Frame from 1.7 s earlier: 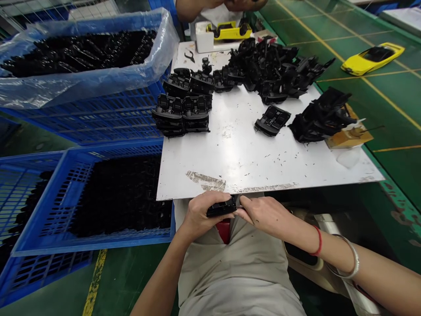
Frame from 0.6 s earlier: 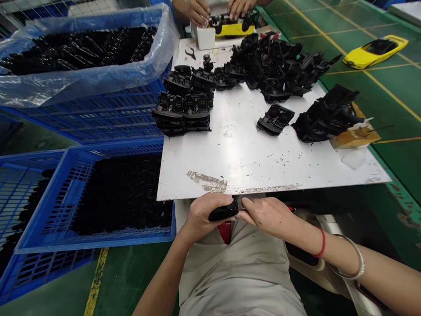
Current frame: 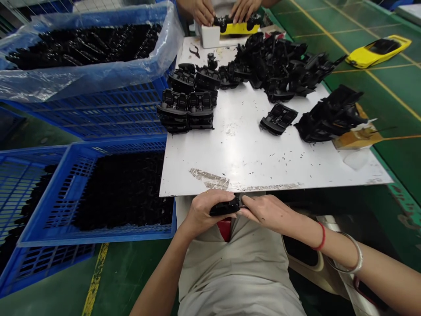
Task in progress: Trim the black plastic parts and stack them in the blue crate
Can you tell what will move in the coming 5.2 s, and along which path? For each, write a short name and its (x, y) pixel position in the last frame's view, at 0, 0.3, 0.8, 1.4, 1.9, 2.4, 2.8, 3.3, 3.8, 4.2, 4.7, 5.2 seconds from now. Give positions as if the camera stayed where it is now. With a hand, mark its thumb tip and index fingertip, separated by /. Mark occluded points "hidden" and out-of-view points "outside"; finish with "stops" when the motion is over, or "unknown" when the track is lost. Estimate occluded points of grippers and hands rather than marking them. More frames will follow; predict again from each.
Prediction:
black plastic toy car interior part: (226, 206) (226, 208) (227, 207) (226, 206) (226, 208) (228, 219) (234, 228) (221, 223) (216, 210) (213, 202) stops
red-handled trimming knife: (243, 207) (249, 206) (247, 208) (243, 208) (250, 206) (258, 227) (264, 229) (273, 220) (262, 206) (247, 206) (235, 201) (232, 201)
left hand: (237, 215)/(236, 199) (237, 216)/(235, 201) (236, 215)/(235, 200) (236, 215)/(235, 199) (237, 215)/(235, 199) (233, 222)/(228, 204) (236, 237)/(229, 206) (230, 236)/(226, 212) (223, 214)/(210, 200) (223, 208)/(216, 188) (223, 210)/(218, 193) (223, 210)/(219, 195)
right hand: (237, 209)/(248, 212) (248, 208)/(255, 215) (248, 210)/(252, 215) (256, 208)/(251, 215) (248, 207)/(250, 213) (236, 213)/(236, 209) (243, 220)/(239, 214) (251, 212)/(243, 211) (253, 209)/(250, 211) (248, 209)/(245, 213) (242, 202)/(239, 206) (241, 201)/(236, 204)

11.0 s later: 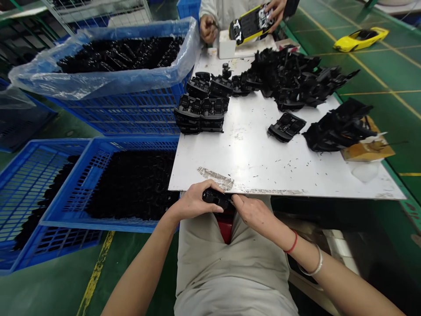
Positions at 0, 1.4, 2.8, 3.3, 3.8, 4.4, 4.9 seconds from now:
black plastic toy car interior part: (218, 199) (218, 200) (236, 211) (238, 214) (241, 218) (274, 233) (295, 232)
red-handled trimming knife: (232, 202) (234, 202) (259, 222) (262, 224) (264, 227) (273, 264) (280, 272)
left hand: (224, 209)/(222, 193) (225, 210)/(221, 194) (237, 217)/(232, 198) (243, 224)/(236, 205) (249, 230)/(246, 209) (263, 247)/(266, 211) (270, 234)/(285, 210)
right hand: (241, 203)/(236, 208) (235, 205)/(243, 210) (243, 213)/(238, 200) unknown

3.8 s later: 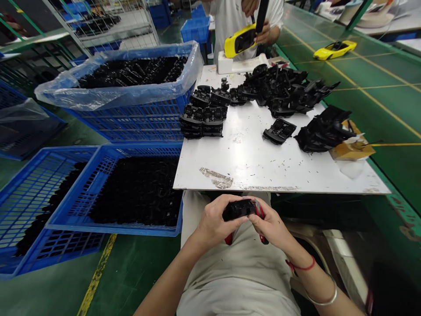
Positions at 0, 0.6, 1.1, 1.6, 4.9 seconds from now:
black plastic toy car interior part: (239, 210) (268, 221) (286, 218) (281, 218) (251, 209)
red-handled trimming knife: (261, 218) (269, 253) (275, 258) (274, 253) hidden
left hand: (246, 219)/(243, 200) (258, 228)/(260, 200) (263, 217)/(275, 197) (258, 215)/(271, 200) (250, 214)/(244, 198)
right hand: (248, 213)/(242, 200) (261, 216)/(259, 218) (267, 214)/(266, 220) (273, 212)/(266, 221) unknown

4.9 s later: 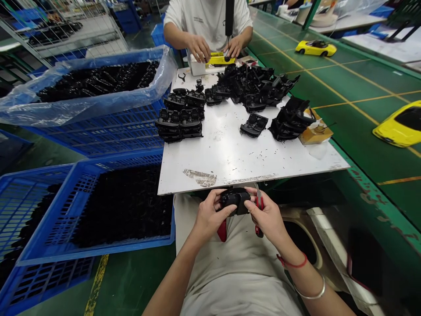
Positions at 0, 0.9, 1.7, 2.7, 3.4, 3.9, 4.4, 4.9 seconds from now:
black plastic toy car interior part: (235, 201) (232, 201) (234, 224) (235, 227) (242, 226) (242, 225) (244, 222) (244, 219)
red-handled trimming knife: hidden (257, 212) (256, 210) (260, 220) (259, 221) (258, 220) (263, 217) (264, 216)
left hand: (234, 206)/(228, 192) (226, 203)/(222, 190) (227, 210)/(234, 198) (233, 229)/(230, 218) (238, 228)/(241, 223) (238, 224)/(241, 219) (245, 220)/(246, 216) (249, 222)/(250, 216)

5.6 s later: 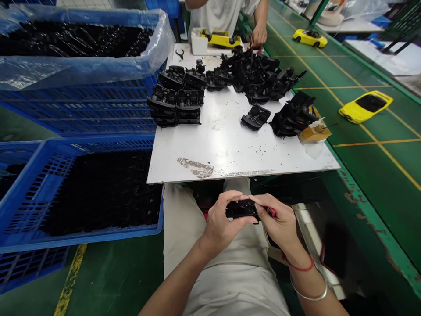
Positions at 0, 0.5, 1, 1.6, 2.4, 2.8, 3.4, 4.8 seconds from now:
black plastic toy car interior part: (243, 210) (249, 211) (247, 211) (246, 210) (248, 208) (247, 205) (245, 208) (257, 212)
red-handled trimming knife: (270, 212) (273, 210) (272, 209) (276, 212) (270, 205) (271, 205) (280, 211) (287, 212)
left hand: (257, 218)/(242, 196) (258, 209)/(251, 202) (256, 210)/(249, 201) (254, 217)/(254, 212) (248, 205)/(252, 206) (250, 202)/(253, 202) (263, 219)/(242, 192) (270, 218)/(257, 204)
right hand: (256, 204)/(248, 200) (258, 202)/(250, 198) (258, 202)/(250, 197) (257, 204)/(251, 199) (255, 199)/(248, 196) (256, 198)/(249, 195) (261, 203)/(258, 200) (265, 203)/(268, 202)

